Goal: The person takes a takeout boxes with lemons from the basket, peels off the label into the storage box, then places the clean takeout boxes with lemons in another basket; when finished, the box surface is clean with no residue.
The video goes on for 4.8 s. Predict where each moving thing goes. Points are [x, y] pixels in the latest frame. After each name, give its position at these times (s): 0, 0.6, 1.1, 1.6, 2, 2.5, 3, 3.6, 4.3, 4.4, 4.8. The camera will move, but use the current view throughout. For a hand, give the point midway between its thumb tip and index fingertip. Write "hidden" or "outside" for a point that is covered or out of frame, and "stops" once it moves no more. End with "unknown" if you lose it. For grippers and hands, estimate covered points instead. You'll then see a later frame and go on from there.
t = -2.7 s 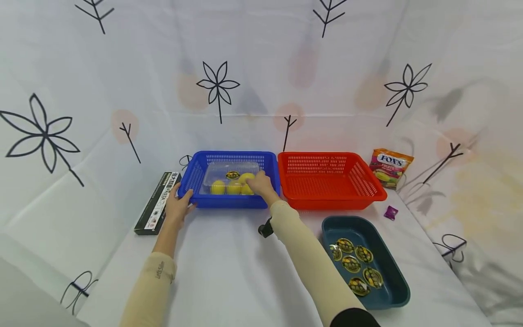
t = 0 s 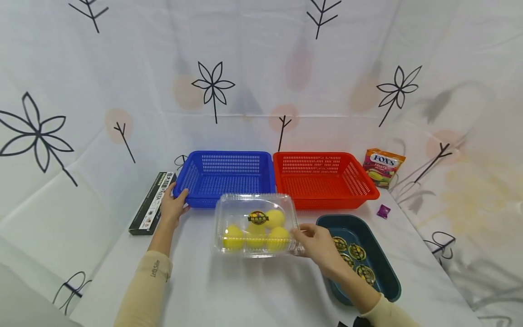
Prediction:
clear plastic takeout box with lemons: [256, 224] [265, 257] stops
round black and gold label sticker: [258, 217] [268, 248] stops
right hand: [299, 231] [310, 263] [310, 265] [310, 265] [309, 257] [282, 254] [280, 255] [275, 250] [282, 245] [282, 246] [282, 241]

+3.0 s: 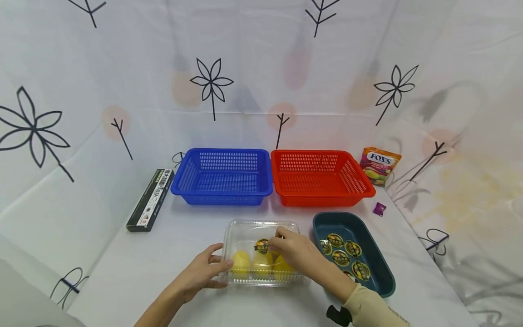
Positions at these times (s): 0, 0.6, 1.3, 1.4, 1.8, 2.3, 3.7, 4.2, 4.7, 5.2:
round black and gold label sticker: [264, 245] [264, 246] [264, 244] [264, 244] [264, 243] [294, 216] [322, 230] stops
right hand: [277, 252] [273, 246] [279, 242] [279, 243] [279, 238] [311, 213] [338, 232] [337, 231] [339, 229] [310, 240]

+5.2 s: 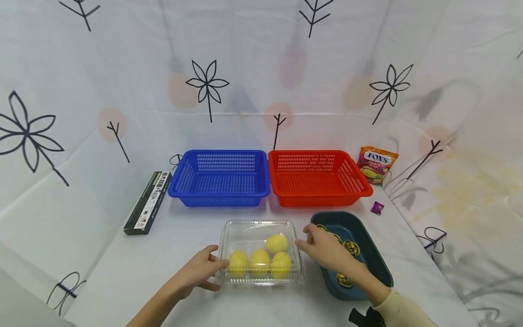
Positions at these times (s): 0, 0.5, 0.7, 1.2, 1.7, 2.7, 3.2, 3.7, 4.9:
clear plastic takeout box with lemons: [260, 253] [259, 253] [260, 252] [261, 251] [277, 212] [312, 160] [310, 163] [310, 167] hidden
left hand: [230, 256] [231, 253] [231, 253] [234, 251] [250, 212] [295, 159] [298, 165] [297, 170] unknown
right hand: [307, 240] [303, 255] [303, 256] [306, 253] [322, 215] [356, 156] [353, 163] [345, 169] unknown

